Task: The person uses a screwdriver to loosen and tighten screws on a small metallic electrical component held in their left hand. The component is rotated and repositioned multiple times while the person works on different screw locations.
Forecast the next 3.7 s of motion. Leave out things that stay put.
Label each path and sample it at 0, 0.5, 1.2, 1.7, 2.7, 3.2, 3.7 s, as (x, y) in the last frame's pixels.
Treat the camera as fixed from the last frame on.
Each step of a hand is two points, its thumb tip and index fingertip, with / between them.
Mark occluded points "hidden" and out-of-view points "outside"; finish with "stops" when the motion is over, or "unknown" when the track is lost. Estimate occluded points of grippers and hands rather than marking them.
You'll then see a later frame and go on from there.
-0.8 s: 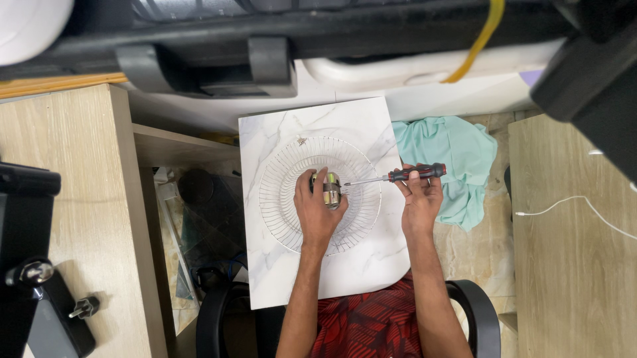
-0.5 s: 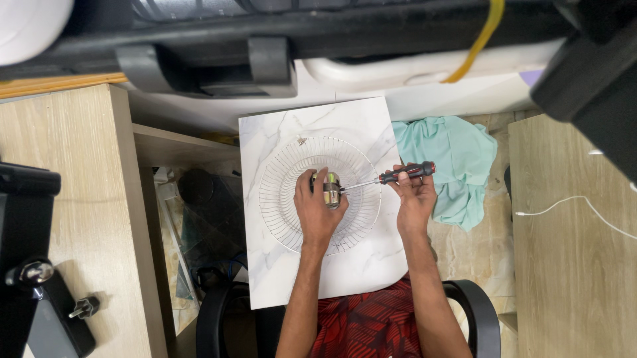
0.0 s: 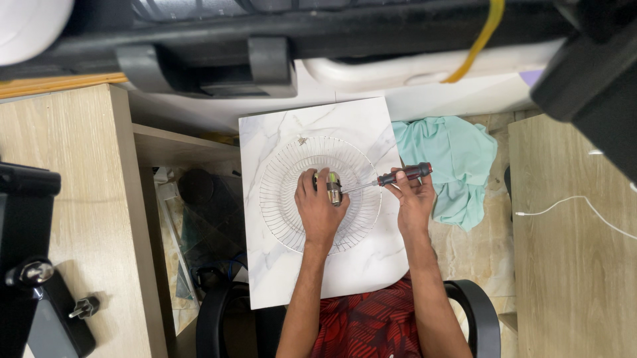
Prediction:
right hand: (400, 173)/(404, 169) (395, 177)/(405, 163) (396, 186)/(402, 168) (393, 184)/(401, 167) stops

